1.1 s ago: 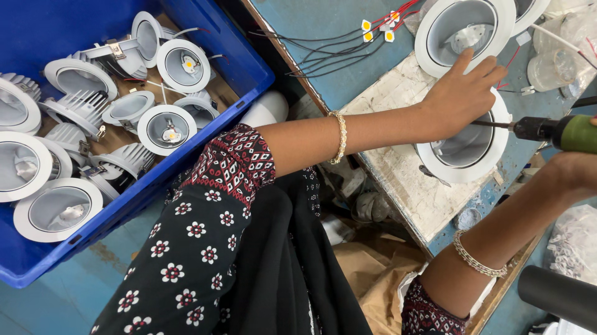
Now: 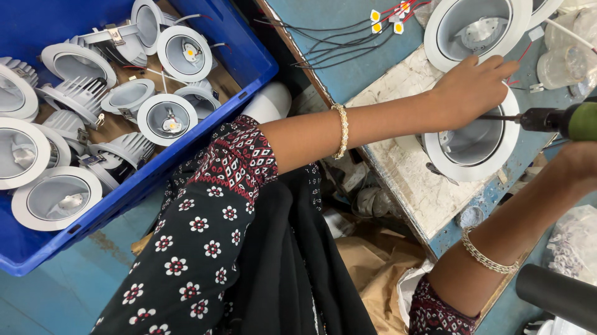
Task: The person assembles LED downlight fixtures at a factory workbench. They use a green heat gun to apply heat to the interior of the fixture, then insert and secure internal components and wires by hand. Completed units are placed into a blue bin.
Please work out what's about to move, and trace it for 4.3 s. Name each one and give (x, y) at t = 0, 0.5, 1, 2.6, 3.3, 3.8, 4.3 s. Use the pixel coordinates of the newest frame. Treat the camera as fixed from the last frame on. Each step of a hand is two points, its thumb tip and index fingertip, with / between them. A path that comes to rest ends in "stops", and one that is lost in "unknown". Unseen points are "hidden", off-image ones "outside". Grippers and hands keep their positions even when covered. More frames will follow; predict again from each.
green electric screwdriver: (576, 122) (565, 111) (563, 108) (582, 125) outside outside outside
left hand: (479, 99)/(479, 102) (500, 87)/(498, 76) (491, 86)/(496, 76) (470, 94)/(477, 91) (470, 99)/(474, 97) (457, 109)/(466, 106) (453, 75)/(463, 85)
right hand: outside/(591, 131) outside/(585, 119) outside/(587, 111) outside unknown

